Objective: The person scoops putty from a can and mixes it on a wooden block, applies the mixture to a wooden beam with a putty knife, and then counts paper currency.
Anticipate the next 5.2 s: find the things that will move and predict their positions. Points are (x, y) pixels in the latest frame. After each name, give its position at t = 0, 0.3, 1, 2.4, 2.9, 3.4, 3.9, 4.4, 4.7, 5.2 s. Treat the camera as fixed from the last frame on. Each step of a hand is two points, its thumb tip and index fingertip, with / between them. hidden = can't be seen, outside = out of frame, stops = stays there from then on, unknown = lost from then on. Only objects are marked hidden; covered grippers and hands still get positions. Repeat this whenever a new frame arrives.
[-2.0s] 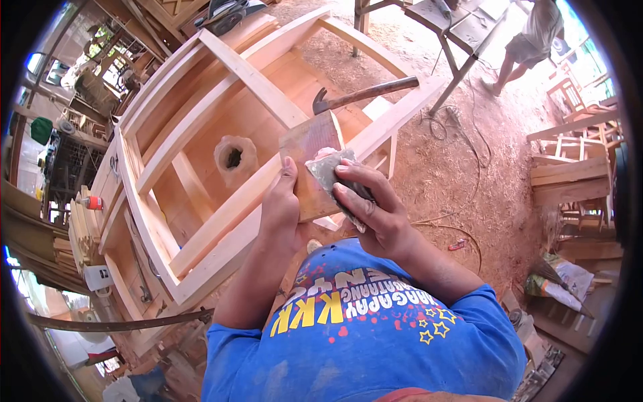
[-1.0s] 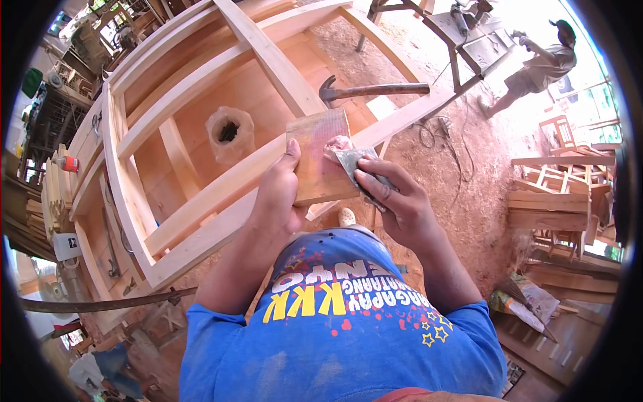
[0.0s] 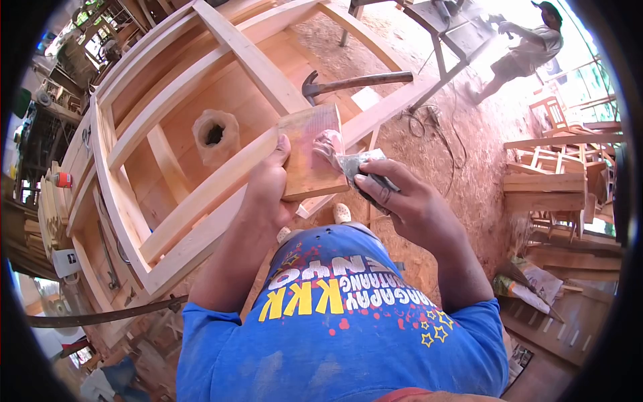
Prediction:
wooden mixing block: (311, 153) (304, 138) (306, 157) (284, 150) stops
flat metal putty scraper: (366, 173) (389, 166) (388, 196) (329, 161) (312, 171) (308, 155) (299, 137) (304, 150) (307, 148) (296, 135)
left hand: (280, 136)/(308, 138) (271, 127)/(296, 129) (276, 137)/(301, 139) (293, 193)/(247, 154) (294, 196)/(248, 156) (297, 192)/(247, 152) stops
right hand: (379, 202)/(356, 181) (406, 184)/(386, 172) (386, 189)/(385, 177) (322, 150)/(326, 138) (301, 158)/(307, 147) (331, 167)/(307, 166) (326, 135)/(302, 139) (343, 142)/(316, 148) (338, 150)/(317, 158) (323, 145)/(302, 147)

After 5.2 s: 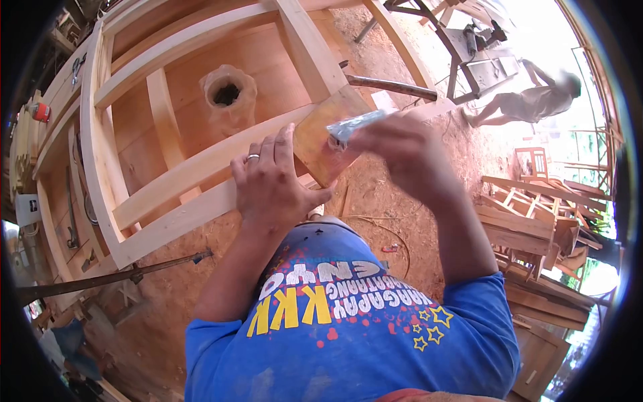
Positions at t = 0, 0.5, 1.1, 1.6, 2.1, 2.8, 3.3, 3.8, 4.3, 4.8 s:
flat metal putty scraper: (357, 129) (361, 148) (373, 141) (373, 129) (360, 145) (360, 152) (362, 145) (391, 131) (371, 131) (350, 141)
right hand: (382, 147)/(362, 143) (389, 154)/(372, 145) (373, 120)/(373, 117) (381, 132)/(376, 120) (402, 147)/(371, 141) (387, 171)/(363, 169) (403, 144)/(380, 139) (395, 125)/(388, 114) (374, 118)/(371, 107) (352, 131)/(348, 112)

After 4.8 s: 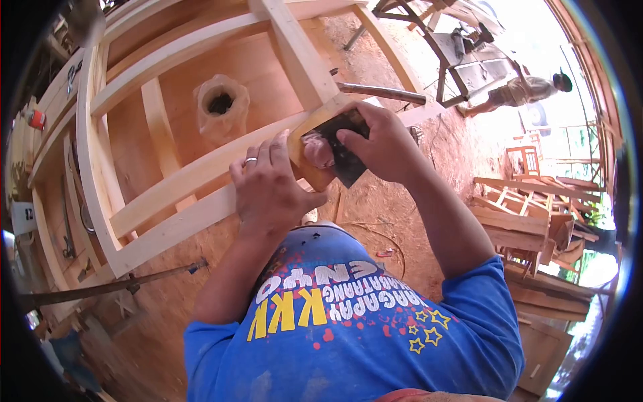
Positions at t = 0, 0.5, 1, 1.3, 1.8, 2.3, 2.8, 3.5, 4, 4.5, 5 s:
wooden mixing block: (318, 146) (326, 139) (330, 140) (326, 137) (329, 139) (328, 138) (321, 137) (310, 139) (330, 139) (366, 128) (373, 133)
flat metal putty scraper: (342, 146) (346, 157) (351, 157) (343, 152) (351, 158) (344, 156) (369, 142) (335, 143) (424, 157) (461, 167) (412, 172)
left hand: (319, 190)/(282, 134) (317, 192)/(280, 132) (317, 193)/(281, 134) (317, 189)/(279, 131) (318, 192)/(281, 133) (323, 190)/(281, 133) (318, 188)/(281, 130) (328, 200)/(274, 120) (321, 120)/(293, 115) (349, 104)/(364, 119) (358, 135)/(371, 139)
right hand: (343, 136)/(339, 118) (366, 178)/(343, 170) (388, 164)/(360, 159) (371, 171)/(344, 167) (385, 177)/(355, 174) (378, 156)/(360, 147) (368, 129)/(364, 121) (339, 128)/(337, 122) (438, 157)/(428, 136) (454, 193)/(470, 177) (404, 218)/(415, 194)

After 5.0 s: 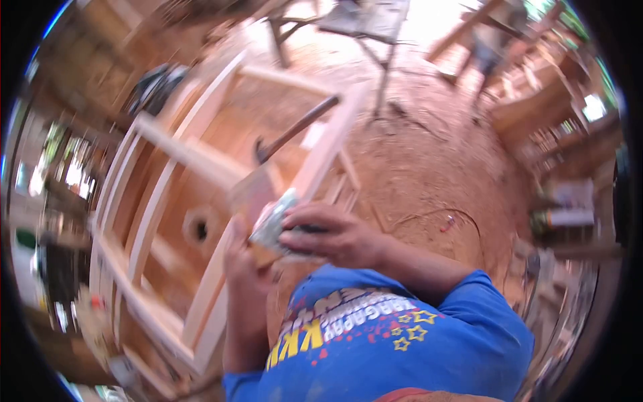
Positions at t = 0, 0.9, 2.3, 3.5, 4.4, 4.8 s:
wooden mixing block: (255, 206) (360, 173) (258, 222) (242, 231) stops
flat metal putty scraper: (276, 225) (420, 194) (294, 158) (280, 208) (237, 212) (238, 225)
left hand: (239, 222)/(262, 208) (342, 164)/(353, 162) (226, 227)/(245, 212) (265, 268)/(215, 247) (262, 264)/(214, 246) (262, 261)/(214, 242)
right hand: (306, 258)/(285, 243) (414, 225)/(411, 206) (291, 137)/(284, 135) (270, 203)/(273, 192) (250, 209)/(241, 203) (255, 217)/(240, 221)

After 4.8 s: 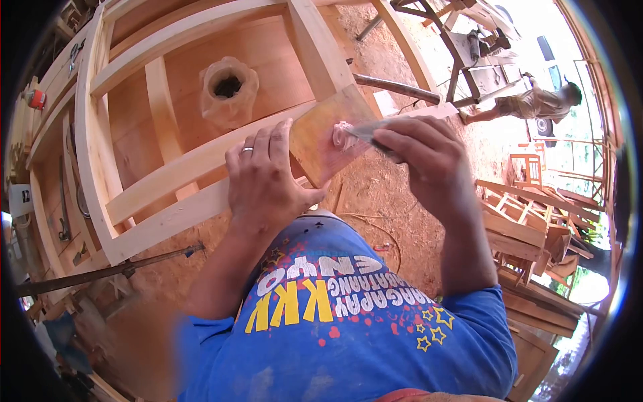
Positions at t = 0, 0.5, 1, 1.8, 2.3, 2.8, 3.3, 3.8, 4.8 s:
wooden mixing block: (332, 135) (330, 132) (332, 134) (330, 134) (320, 132) (337, 136) (320, 127) (264, 207) (260, 294)
flat metal putty scraper: (370, 136) (363, 155) (375, 131) (380, 146) (352, 143) (434, 144) (458, 183) (304, 247) (310, 330)
left hand: (318, 182)/(288, 119) (317, 181)/(284, 118) (318, 183)/(286, 119) (315, 182)/(285, 119) (322, 187)/(279, 111) (326, 116)/(299, 110) (291, 105)/(313, 110) (228, 202)/(260, 192) (224, 299)/(253, 280)
right hand: (400, 148)/(385, 136) (389, 172)/(365, 165) (409, 145)/(390, 134) (384, 133)/(381, 125) (357, 130)/(355, 121) (453, 149)/(445, 119) (452, 205)/(471, 183) (314, 271)/(291, 269) (320, 343)/(303, 346)

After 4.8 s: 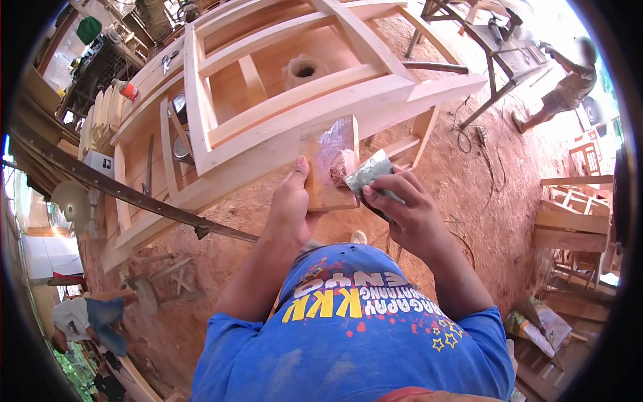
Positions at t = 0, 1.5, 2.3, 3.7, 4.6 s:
wooden mixing block: (331, 164) (185, 130) (185, 128) (184, 103) (182, 104)
flat metal putty scraper: (372, 179) (253, 85) (253, 93) (191, 89) (190, 91)
left hand: (300, 158)/(326, 157) (162, 134)/(169, 141) (162, 133)/(172, 133) (171, 111)/(174, 109) (172, 112)/(172, 111)
right hand: (384, 213)/(366, 192) (250, 80)/(260, 83) (254, 89)/(262, 86) (206, 87)/(188, 91) (204, 93)/(189, 100)

